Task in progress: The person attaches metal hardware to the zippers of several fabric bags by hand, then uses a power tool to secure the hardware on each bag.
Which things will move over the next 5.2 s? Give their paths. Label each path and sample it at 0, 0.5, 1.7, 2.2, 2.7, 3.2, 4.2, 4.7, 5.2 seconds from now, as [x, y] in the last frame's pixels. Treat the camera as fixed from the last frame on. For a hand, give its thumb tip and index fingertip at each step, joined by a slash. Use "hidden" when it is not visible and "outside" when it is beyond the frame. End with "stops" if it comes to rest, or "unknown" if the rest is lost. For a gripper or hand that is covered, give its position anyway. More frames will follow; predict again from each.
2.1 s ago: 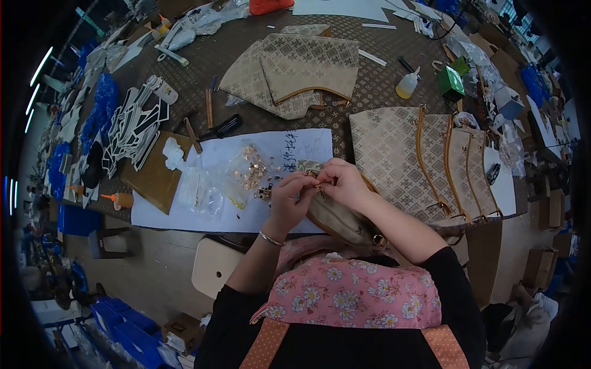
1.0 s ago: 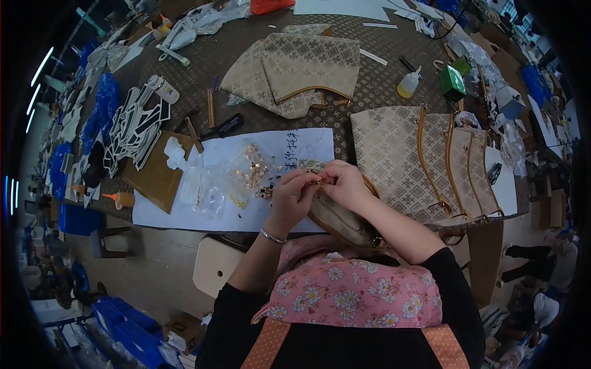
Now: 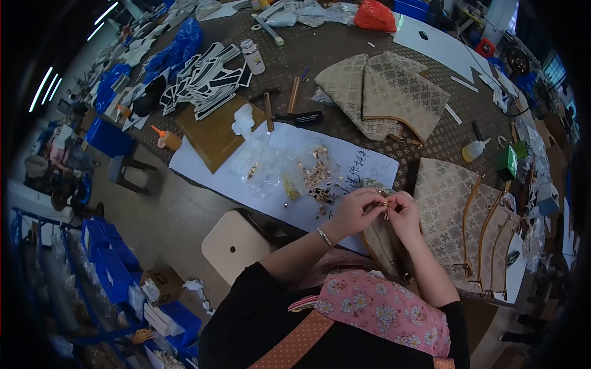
beige patterned bag with tan zipper: [382, 242] [382, 238] [362, 207] [382, 213] [394, 215] [391, 220] [438, 203] [439, 201] [433, 197]
left hand: [381, 208]/[382, 201] [377, 186]/[375, 188] [334, 149]/[339, 149] [345, 145]/[352, 147] [354, 146]/[361, 146] [356, 192]/[363, 170] [414, 262]/[418, 239] [424, 252]/[433, 243] [424, 253]/[430, 248]
right hand: [385, 208]/[386, 203] [382, 198]/[382, 194] [380, 230]/[381, 226] [411, 260]/[409, 263] [415, 289]/[416, 286] [417, 286]/[423, 284] [419, 265]/[433, 240] [432, 265]/[438, 255] [427, 256]/[430, 252]

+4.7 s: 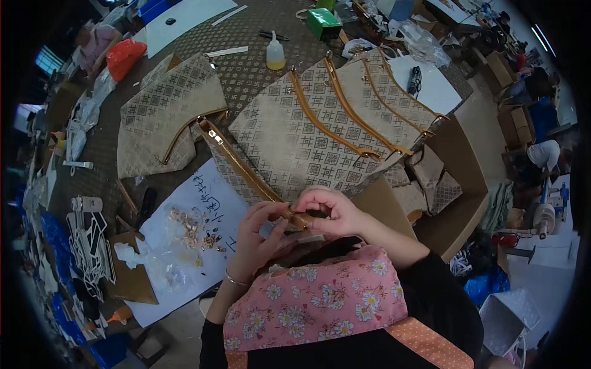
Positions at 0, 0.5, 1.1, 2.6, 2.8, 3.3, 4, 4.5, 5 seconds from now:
beige patterned bag with tan zipper: [242, 173] [238, 173] [238, 177] [233, 181] [232, 182] [232, 179] [233, 177] [234, 180] [242, 183]
small gold metal zipper end: hidden hidden hidden hidden [214, 207] [261, 227] [264, 226] [269, 221] hidden
left hand: [285, 223]/[284, 207] [289, 221]/[288, 211] [273, 228]/[271, 218] [208, 222]/[206, 220] [217, 213]/[215, 209] [253, 227]/[257, 219] [261, 228]/[264, 220] [268, 225]/[268, 221] [264, 225]/[263, 211]
right hand: [307, 222]/[300, 210] [295, 220]/[293, 213] [286, 221]/[279, 219] [275, 235]/[274, 233] [273, 237]/[273, 234] [271, 235]/[273, 234] [270, 231]/[272, 232] [276, 231]/[275, 230] [282, 198]/[272, 178]

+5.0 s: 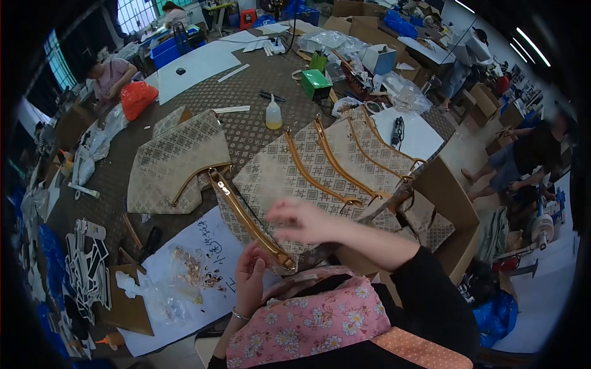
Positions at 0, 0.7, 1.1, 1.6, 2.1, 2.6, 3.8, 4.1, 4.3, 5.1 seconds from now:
beige patterned bag with tan zipper: [282, 184] [282, 184] [282, 184] [282, 184] [282, 184] [282, 184] [282, 184] [282, 184] [293, 191] [288, 186]
left hand: [263, 259]/[263, 248] [254, 293]/[251, 285] [228, 293]/[215, 291] [216, 273]/[211, 267] [209, 255]/[207, 252] [202, 245]/[201, 236] [290, 208]/[294, 204] [293, 212]/[298, 209] [301, 216]/[307, 214] [322, 212]/[326, 209]
right hand: [279, 235]/[271, 220] [305, 47]/[300, 19] [306, 239]/[283, 225] [314, 267]/[299, 252] [314, 272]/[303, 256] [344, 243]/[343, 223] [364, 209]/[367, 193] [357, 209]/[360, 193] [356, 203]/[355, 199] [342, 231]/[339, 225]

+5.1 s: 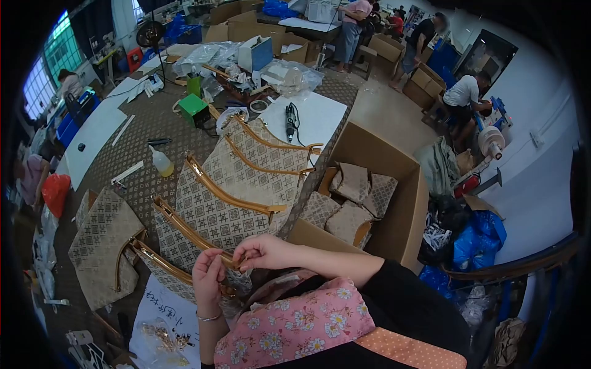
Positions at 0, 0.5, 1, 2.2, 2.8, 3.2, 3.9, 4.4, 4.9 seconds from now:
left hand: [217, 256]/[220, 252] [225, 262]/[226, 251] [221, 262]/[219, 259] [213, 265]/[215, 261] [211, 266]/[207, 256] [211, 267]/[211, 258] [211, 264]/[211, 260] stops
right hand: [243, 269]/[237, 264] [233, 260]/[229, 254] [225, 268]/[223, 262] [224, 269]/[223, 268] stops

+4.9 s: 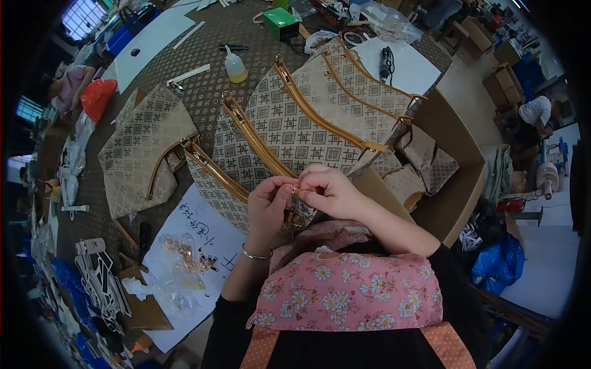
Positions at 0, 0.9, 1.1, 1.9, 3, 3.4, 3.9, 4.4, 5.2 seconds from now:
beige patterned bag with tan zipper: [252, 149] [249, 148] [248, 146] [249, 145] [253, 144] [250, 130] stops
beige patterned bag with tan zipper: [299, 126] [299, 126] [299, 126] [299, 126] [299, 126] [304, 121] [286, 114] [284, 116] [282, 120]
left hand: [289, 186]/[295, 183] [292, 185]/[296, 183] [291, 187]/[295, 183] [292, 185]/[295, 181] [296, 182]/[299, 180] [293, 141]/[298, 133] [337, 148]/[341, 139] [333, 153]/[330, 147] [320, 158]/[324, 147]
right hand: [303, 198]/[305, 197] [303, 196]/[306, 196] [302, 197]/[305, 196] [302, 194]/[305, 195] [310, 192]/[307, 189] [379, 152]/[378, 137] [345, 153]/[343, 149] [337, 158]/[334, 149] [333, 155]/[325, 155]

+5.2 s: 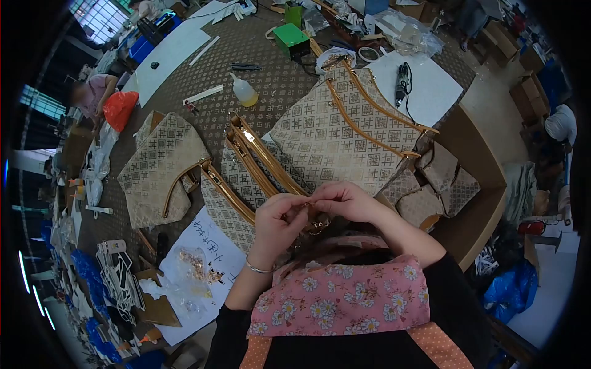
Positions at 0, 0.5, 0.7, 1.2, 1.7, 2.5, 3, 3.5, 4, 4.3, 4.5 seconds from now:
small gold metal zipper end: hidden hidden hidden [278, 208] [292, 206] [297, 207] [300, 208] [303, 206] [306, 205] hidden hidden
left hand: [303, 211]/[307, 201] [301, 216]/[303, 206] [294, 216]/[299, 207] [278, 206]/[277, 192] [283, 206]/[288, 196] [291, 211]/[289, 203] [296, 209]/[296, 202] [299, 208]/[299, 201] [300, 206]/[300, 198] [305, 212]/[303, 204] [255, 226]/[247, 215]
right hand: [318, 207]/[311, 206] [310, 213]/[302, 211] [307, 216]/[300, 211] [305, 212]/[308, 211] [305, 212]/[309, 212] [306, 213]/[310, 213] [306, 211]/[313, 211] [312, 212]/[311, 209] [314, 213]/[310, 209] [314, 214]/[311, 212] [321, 215]/[311, 205]

